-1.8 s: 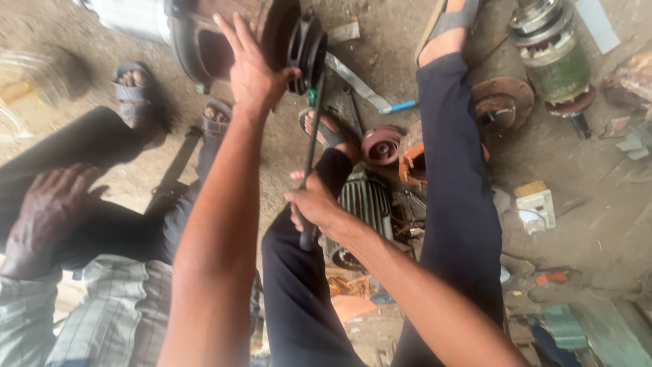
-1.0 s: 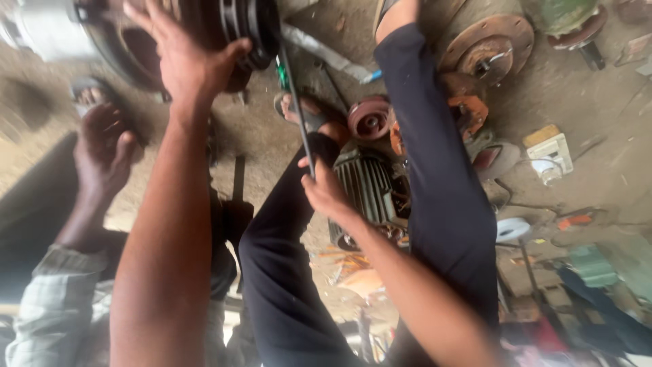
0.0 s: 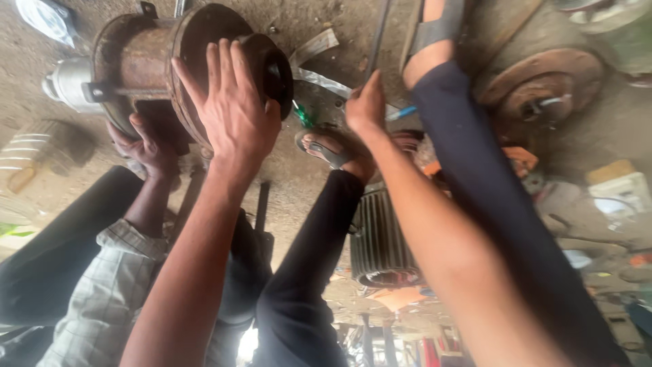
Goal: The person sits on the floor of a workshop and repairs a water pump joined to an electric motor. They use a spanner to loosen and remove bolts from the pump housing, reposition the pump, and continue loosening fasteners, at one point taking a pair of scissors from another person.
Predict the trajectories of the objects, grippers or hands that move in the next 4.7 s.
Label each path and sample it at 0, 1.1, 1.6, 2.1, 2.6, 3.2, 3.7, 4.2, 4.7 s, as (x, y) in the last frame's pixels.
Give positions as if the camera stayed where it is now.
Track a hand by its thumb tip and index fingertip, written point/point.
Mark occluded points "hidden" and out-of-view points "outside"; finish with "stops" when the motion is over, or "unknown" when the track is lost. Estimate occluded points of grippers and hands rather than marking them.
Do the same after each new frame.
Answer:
rusty pump housing with rotor and impeller: (158, 73) (155, 81) (153, 81) (159, 79) (147, 77) (154, 79) (157, 81) (157, 88) (160, 88)
long ring spanner: (373, 61) (307, 12) (307, 12) (307, 12) outside (330, 101) (248, 293) (143, 362) (175, 313)
left hand: (267, 104)/(227, 43) (274, 96)/(243, 42) (279, 90)/(264, 48) (287, 87)/(271, 51) (274, 95)/(257, 55) (259, 91)/(251, 46) (261, 84)/(257, 34) (258, 81)/(260, 29) (260, 95)/(257, 44)
right hand: (353, 77)/(378, 52) (299, 104)/(296, 99) (281, 112)/(289, 101) (370, 95)/(382, 81) (351, 47)/(382, 33) (349, 113)/(353, 97) (317, 219)/(331, 170) (256, 205)/(269, 155) (274, 214)/(290, 180)

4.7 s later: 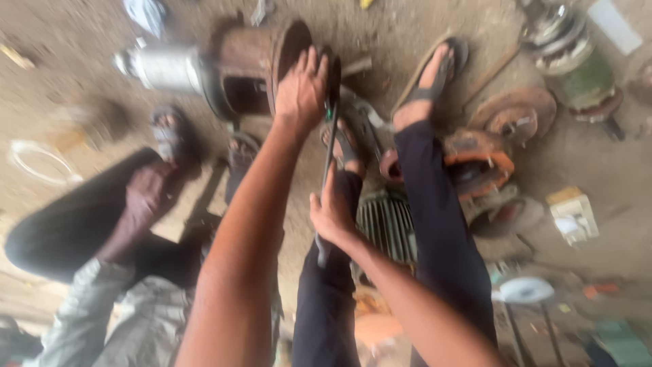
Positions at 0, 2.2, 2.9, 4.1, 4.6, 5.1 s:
rusty pump housing with rotor and impeller: (247, 71) (270, 88) stops
long ring spanner: (328, 173) (279, 166) (242, 234) (263, 217) (273, 218) (274, 212)
small sledgehammer: hidden outside (359, 127) (365, 123) (363, 125) (387, 153)
left hand: (318, 91)/(324, 52) (353, 226)/(334, 211) (342, 213)/(339, 205) (350, 211)/(348, 211) (356, 209)/(353, 207) (363, 213)/(353, 206)
right hand: (311, 192)/(337, 157) outside (376, 147)/(386, 128) (391, 129)/(400, 117) (387, 132)/(396, 122) (394, 143)/(388, 131)

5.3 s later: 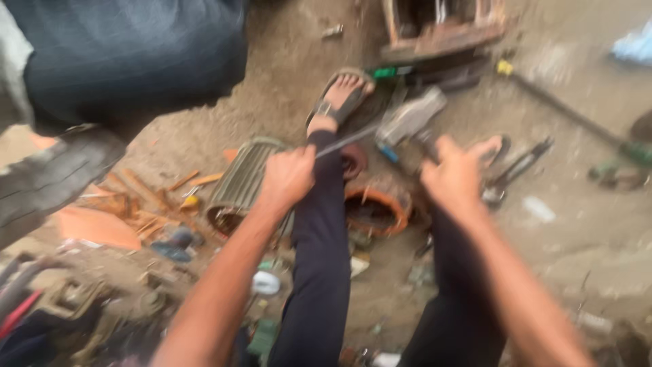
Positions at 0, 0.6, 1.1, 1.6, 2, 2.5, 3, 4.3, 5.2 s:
rusty pump housing with rotor and impeller: (441, 18) (441, 18) (441, 18) (441, 18) (441, 18) (441, 18) (441, 18) outside outside
long ring spanner: (348, 141) (355, 134) (352, 128) (373, 116) (370, 112) (366, 115) (377, 110) (363, 183) (352, 123)
small sledgehammer: (421, 133) (420, 164) (391, 135) (542, 134) (540, 75) stops
left hand: (307, 169)/(307, 158) (307, 154)/(307, 151) (317, 135)/(314, 128) (330, 134)/(332, 127) (332, 131)/(327, 127) (329, 121)/(333, 122) (357, 115)/(360, 112) (492, 11)/outside (490, 27)/(490, 13)
right hand: (425, 157)/(434, 154) (427, 174)/(445, 168) (395, 158)/(407, 152) (510, 127)/(508, 156) (490, 88)/(512, 79) (388, 94)/(395, 92) (392, 88)/(397, 89) (399, 108)/(401, 107) (380, 95)/(406, 109)

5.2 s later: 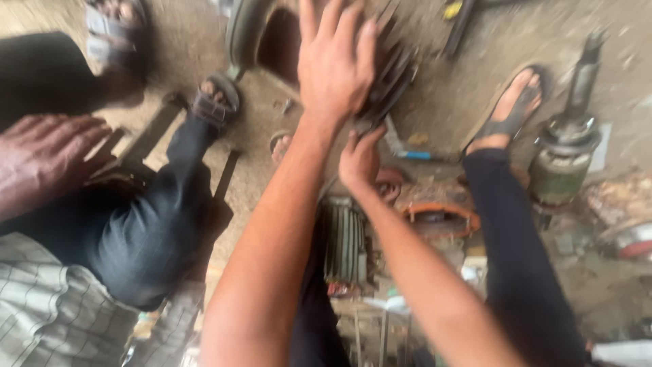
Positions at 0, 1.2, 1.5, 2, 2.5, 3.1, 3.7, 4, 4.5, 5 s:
rusty pump housing with rotor and impeller: (306, 46) (312, 64) (304, 55) (302, 53) (305, 51) (303, 57) (307, 38) (314, 36) (320, 34) (325, 31)
long ring spanner: (344, 163) (377, 172) (380, 184) (365, 219) (340, 178) (372, 173) (379, 209) (379, 146) (373, 126) (426, 115)
left hand: (367, 28)/(361, 15) (369, 32)/(357, 32) (363, 30)/(356, 22) (361, 34)/(354, 15) (363, 35)/(355, 12) (368, 31)/(359, 18) (376, 25)/(361, 7) (383, 21)/(368, 3) (390, 16)/outside (394, 8)/outside
right hand: (352, 124)/(388, 115) (378, 158)/(379, 147) (382, 156)/(379, 149) (377, 139)/(371, 144) (345, 151)/(353, 137) (371, 158)/(377, 148) (388, 135)/(378, 136) (367, 146)/(367, 137) (351, 130)/(361, 109) (390, 146)/(387, 133)

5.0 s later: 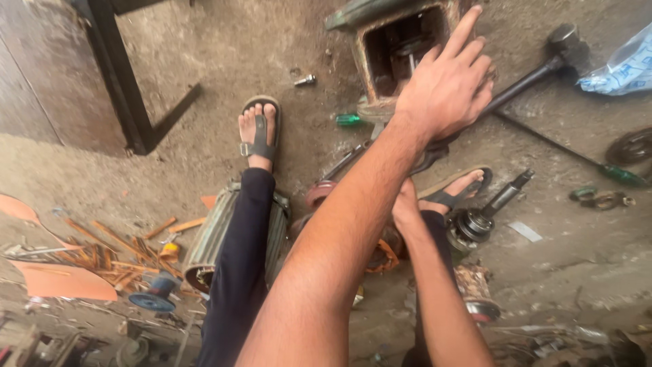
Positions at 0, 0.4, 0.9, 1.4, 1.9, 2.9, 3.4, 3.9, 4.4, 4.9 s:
long ring spanner: (418, 168) (417, 171) (339, 185) (370, 184) (378, 240) (390, 228) (358, 155) (343, 174) (421, 246) (424, 261)
left hand: (490, 86)/(481, 69) (489, 84)/(478, 67) (488, 85)/(477, 70) (480, 86)/(475, 66) (470, 84)/(465, 67) (342, 190)/(347, 183) (318, 181)/(324, 174) (329, 189)/(330, 181) (361, 214)/(357, 210) (361, 212)/(360, 209)
right hand: (377, 176)/(377, 165) (407, 179)/(397, 174) (368, 159)/(369, 149) (379, 164)/(386, 156) (394, 179)/(386, 168) (410, 172)/(414, 163) (389, 134)/(397, 137) (389, 155)/(379, 163) (420, 168)/(413, 176) (422, 180)/(410, 183)

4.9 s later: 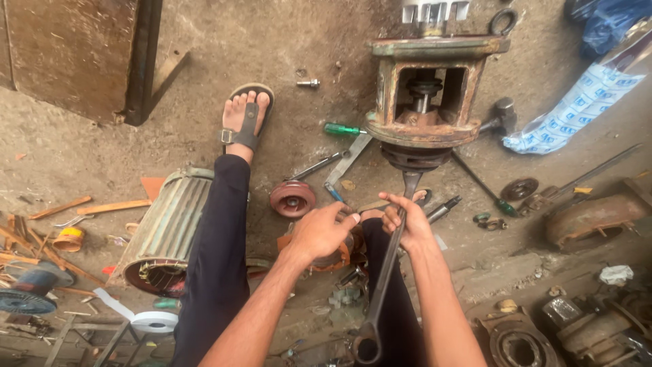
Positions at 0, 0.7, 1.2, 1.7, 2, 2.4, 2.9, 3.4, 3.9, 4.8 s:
long ring spanner: (388, 263) (441, 280) (440, 268) (452, 258) (435, 278) (418, 270) (439, 251) (389, 248) (384, 243) (323, 188)
left hand: (355, 218)/(347, 214) (361, 215)/(351, 210) (362, 217)/(354, 212) (362, 219)/(354, 213) (362, 218)/(355, 212) (360, 220)/(352, 213) (364, 221)/(356, 216) (370, 220)/(360, 216) (367, 211)/(360, 211) (350, 220)/(330, 185)
right hand: (394, 195)/(382, 196) (414, 197)/(394, 191) (414, 193)/(389, 189) (409, 188)/(388, 185) (420, 203)/(398, 196) (411, 194)/(390, 187) (414, 179)/(394, 174) (391, 182)/(383, 174) (391, 177)/(386, 172) (374, 159)/(377, 154)

